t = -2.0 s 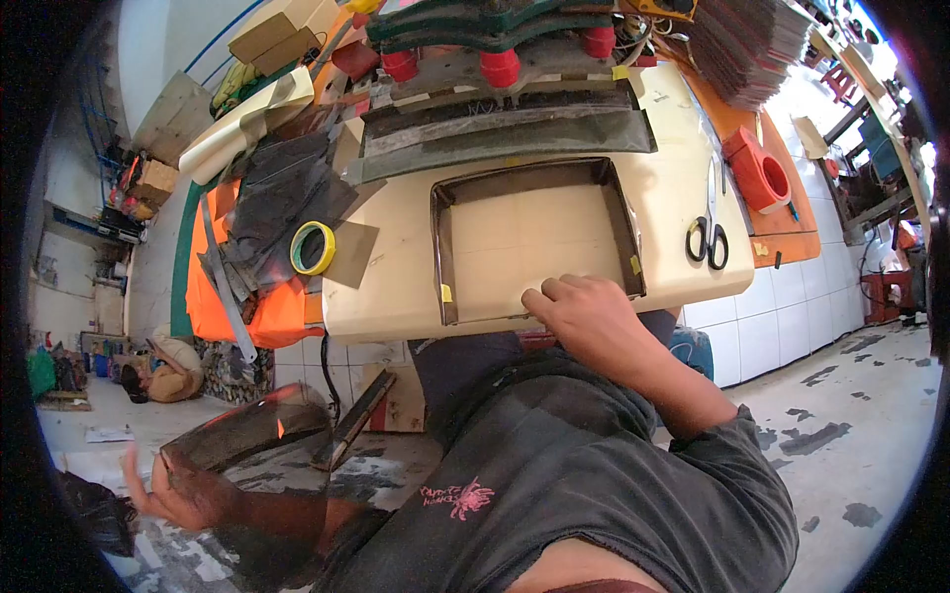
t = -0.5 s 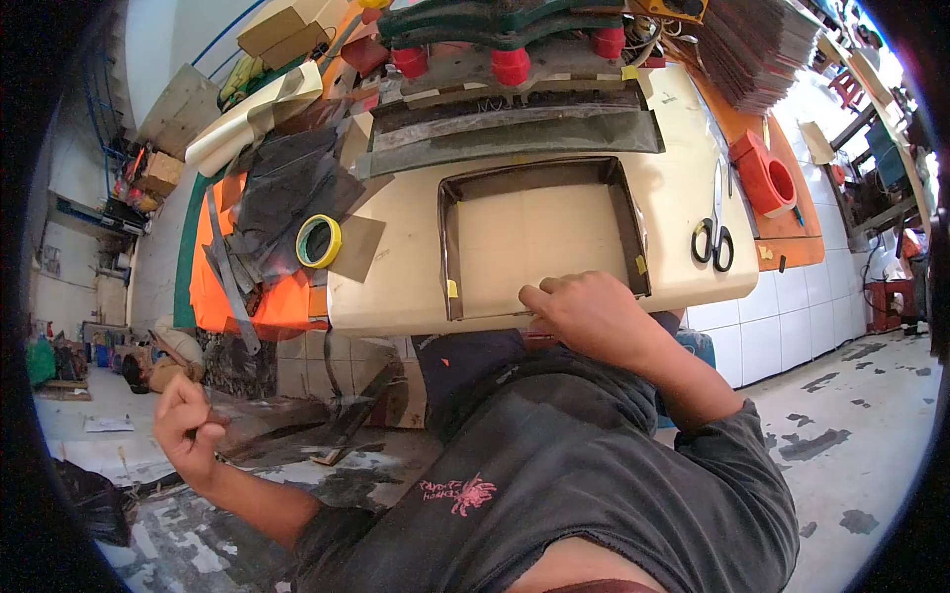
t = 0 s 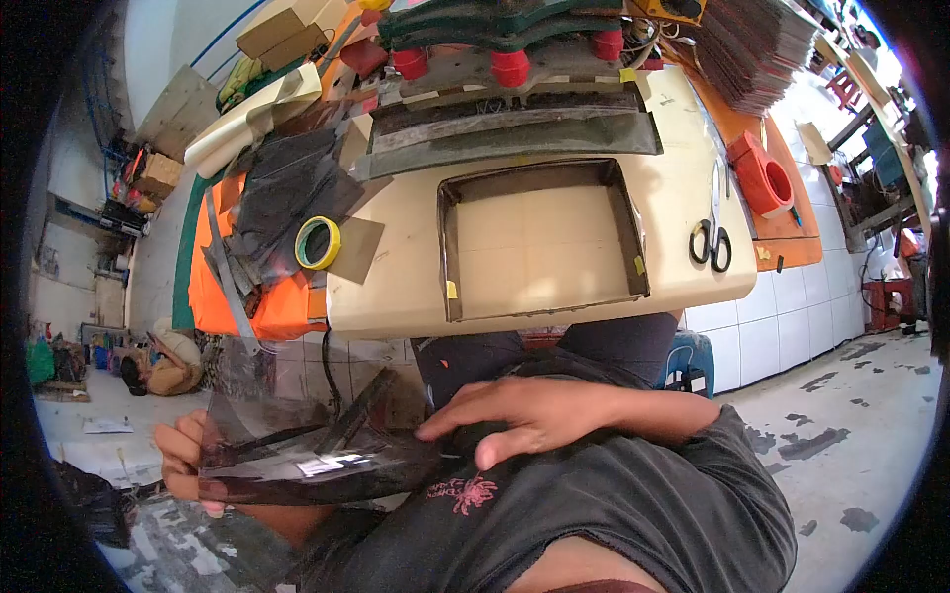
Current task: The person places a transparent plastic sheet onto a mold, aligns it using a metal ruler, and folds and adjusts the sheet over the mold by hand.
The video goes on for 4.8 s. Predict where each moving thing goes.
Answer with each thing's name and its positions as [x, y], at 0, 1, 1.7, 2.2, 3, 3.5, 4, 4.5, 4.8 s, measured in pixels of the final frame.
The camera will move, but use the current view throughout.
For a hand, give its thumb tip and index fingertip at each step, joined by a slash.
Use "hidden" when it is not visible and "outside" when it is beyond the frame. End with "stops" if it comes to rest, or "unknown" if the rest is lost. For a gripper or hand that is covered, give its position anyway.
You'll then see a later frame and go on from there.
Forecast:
rectangular metal mold frame: [540, 239] [540, 239] [540, 239] [560, 264] [574, 283] [557, 297] [551, 248] [551, 234] [550, 232]
plain tinted transparent plastic sheet: [312, 430] [339, 360] [271, 445] [312, 444] [451, 301] [511, 281] [543, 266] stops
left hand: [226, 513]/[216, 493] [254, 451]/[220, 379] [208, 500]/[162, 447] [255, 458]/[251, 396] [390, 311]/[382, 278] [440, 320]/[425, 288] [471, 314]/[449, 282] [457, 321]/[440, 276] [463, 317]/[450, 274]
right hand: [483, 470]/[431, 432] [474, 436]/[428, 385] [555, 318]/[548, 306] [574, 352]/[563, 335] [616, 406]/[615, 384] [605, 402]/[583, 384] [575, 335]/[560, 323] [567, 313]/[557, 302] [567, 306]/[554, 295]

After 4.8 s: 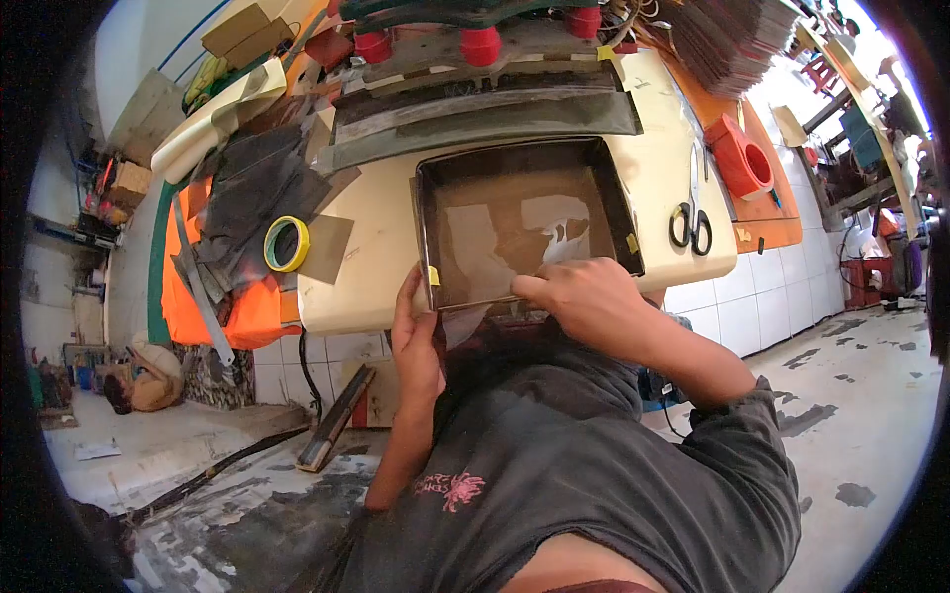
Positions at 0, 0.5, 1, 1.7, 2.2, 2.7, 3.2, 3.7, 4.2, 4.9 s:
rectangular metal mold frame: [525, 221] [527, 223] [529, 223] [525, 222] [534, 222] [523, 224] [526, 225] [522, 223] [523, 224] [525, 197]
left hand: [439, 314]/[423, 268] [438, 314]/[423, 274] [429, 312]/[415, 277] [434, 319]/[413, 287] [434, 318]/[415, 289] [435, 316]/[416, 291] [428, 316]/[413, 285] [421, 313]/[414, 283] [428, 315]/[429, 288] [421, 282]/[424, 281]
right hand: [547, 297]/[533, 286] [548, 300]/[537, 292] [545, 300]/[536, 290] [540, 300]/[537, 291] [535, 313]/[549, 285] [642, 270]/[638, 286] [643, 276]/[638, 273] [629, 292]/[627, 253] [622, 290]/[622, 250] [617, 259]/[619, 251]

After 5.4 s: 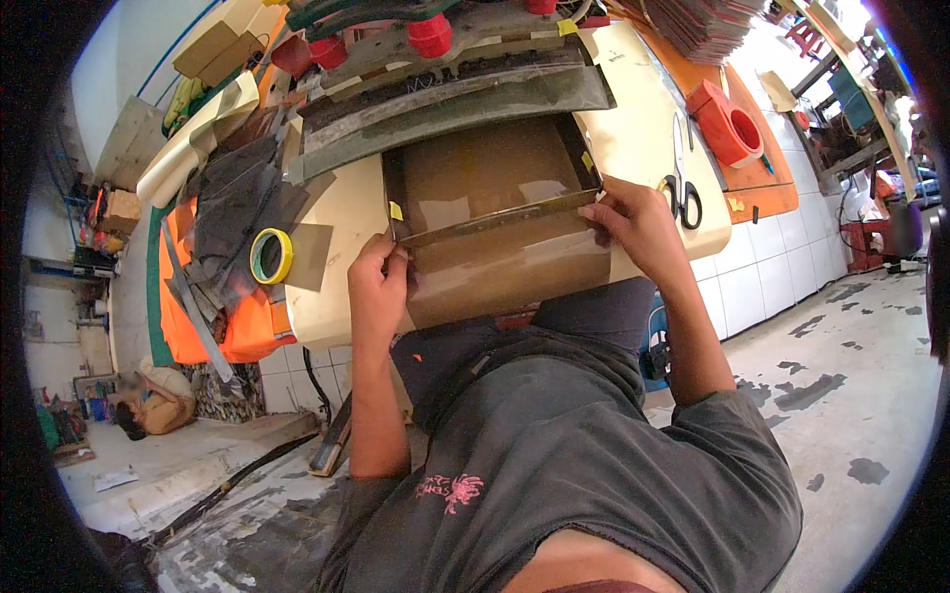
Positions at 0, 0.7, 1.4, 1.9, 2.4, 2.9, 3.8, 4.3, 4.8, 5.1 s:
left hand: [399, 252]/[402, 248] [406, 254]/[393, 226] [396, 311]/[380, 278] [425, 258]/[390, 226] [419, 244]/[394, 226] [413, 240]/[393, 226] [278, 268]/[271, 254] [209, 237]/[189, 239] [201, 238]/[196, 246] [160, 221]/[161, 226]
right hand: [592, 207]/[604, 212] [588, 208]/[594, 171] [615, 241]/[616, 213] [597, 213]/[599, 183] [592, 204]/[598, 185] [588, 203]/[597, 190] [611, 212]/[607, 190] stops

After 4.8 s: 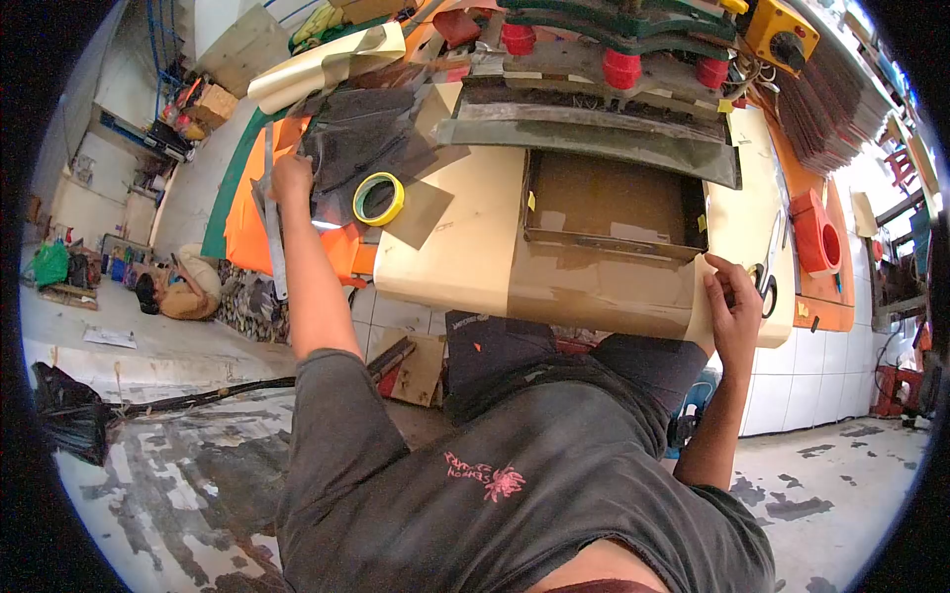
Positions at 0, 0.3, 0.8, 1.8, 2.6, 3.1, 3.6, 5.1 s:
tinted plastic sheet with black zipper: [361, 136] [356, 136] [332, 135] [514, 278] [549, 259] [617, 301] [617, 271] [613, 224]
left hand: [308, 156]/[299, 161] [279, 120]/[277, 126] [237, 88]/[242, 89] [307, 137]/[323, 132] [346, 171]/[339, 136] [494, 286]/[464, 210] [527, 236]/[525, 211] [535, 156]/[531, 171]
right hand: [712, 279]/[713, 260] [712, 278]/[712, 261] [713, 277]/[713, 261] [621, 323]/[597, 261] [642, 338]/[629, 282] [725, 332]/[713, 289] [730, 251]/[725, 269] [721, 188]/[714, 186]

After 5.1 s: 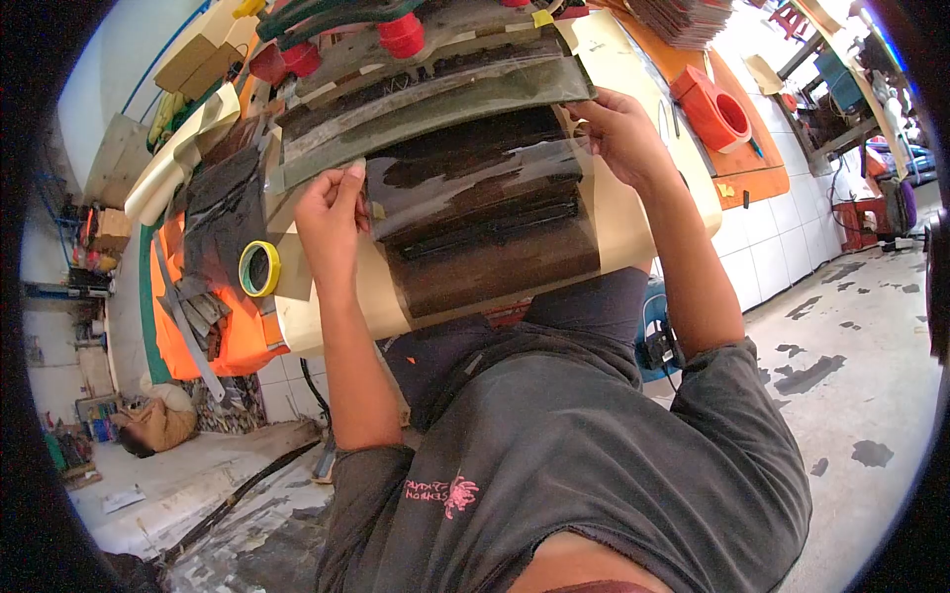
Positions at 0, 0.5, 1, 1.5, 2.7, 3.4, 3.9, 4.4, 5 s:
tinted plastic sheet with black zipper: [472, 193] [472, 188] [470, 189] [468, 182] stops
left hand: [358, 166]/[363, 181] [352, 160]/[355, 173] [350, 151]/[351, 147] [350, 154]/[342, 146] [347, 149]/[333, 136] [346, 150]/[339, 139] [342, 144]/[329, 133] [344, 142]/[325, 130] [339, 146]/[318, 140]
right hand: [573, 104]/[565, 105] [566, 101]/[562, 99] [570, 102]/[568, 102] [563, 82]/[555, 87] [556, 74]/[545, 74] [552, 80]/[542, 81] [557, 73]/[545, 71] [557, 70]/[544, 67] [553, 70]/[540, 65]

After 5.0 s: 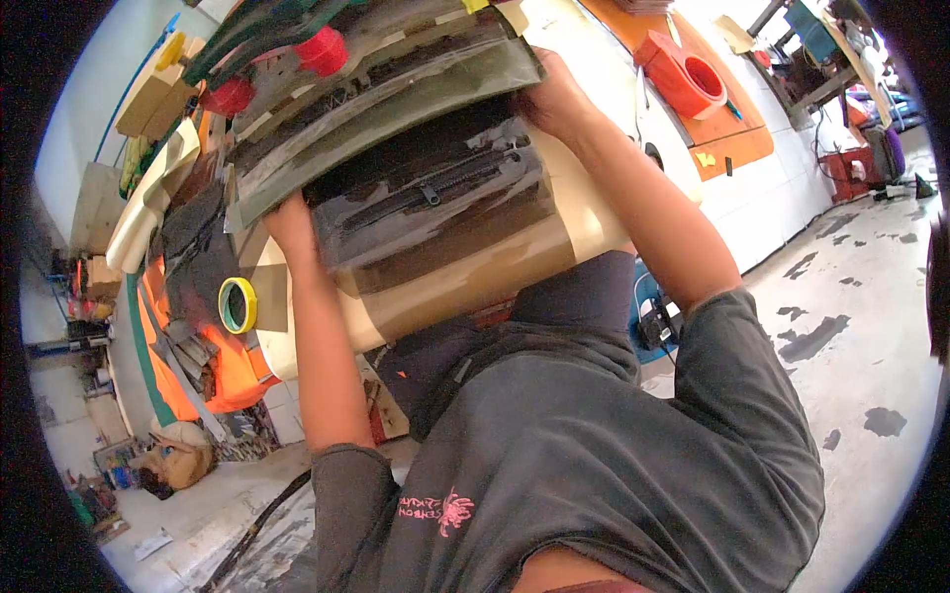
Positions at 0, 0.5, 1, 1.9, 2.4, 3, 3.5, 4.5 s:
left hand: [293, 171]/[273, 167] [291, 173]/[274, 167] [290, 171]/[273, 164] [302, 222]/[317, 243] [316, 223]/[325, 242] [296, 187]/[298, 184] [290, 155]/[289, 143] [289, 156]/[291, 146]
right hand: [499, 56]/[484, 53] [498, 53]/[482, 51] [495, 68]/[484, 61] [543, 86]/[529, 100] [528, 114]/[529, 132] [519, 82]/[506, 65] [493, 59]/[482, 51] [491, 59]/[479, 56]

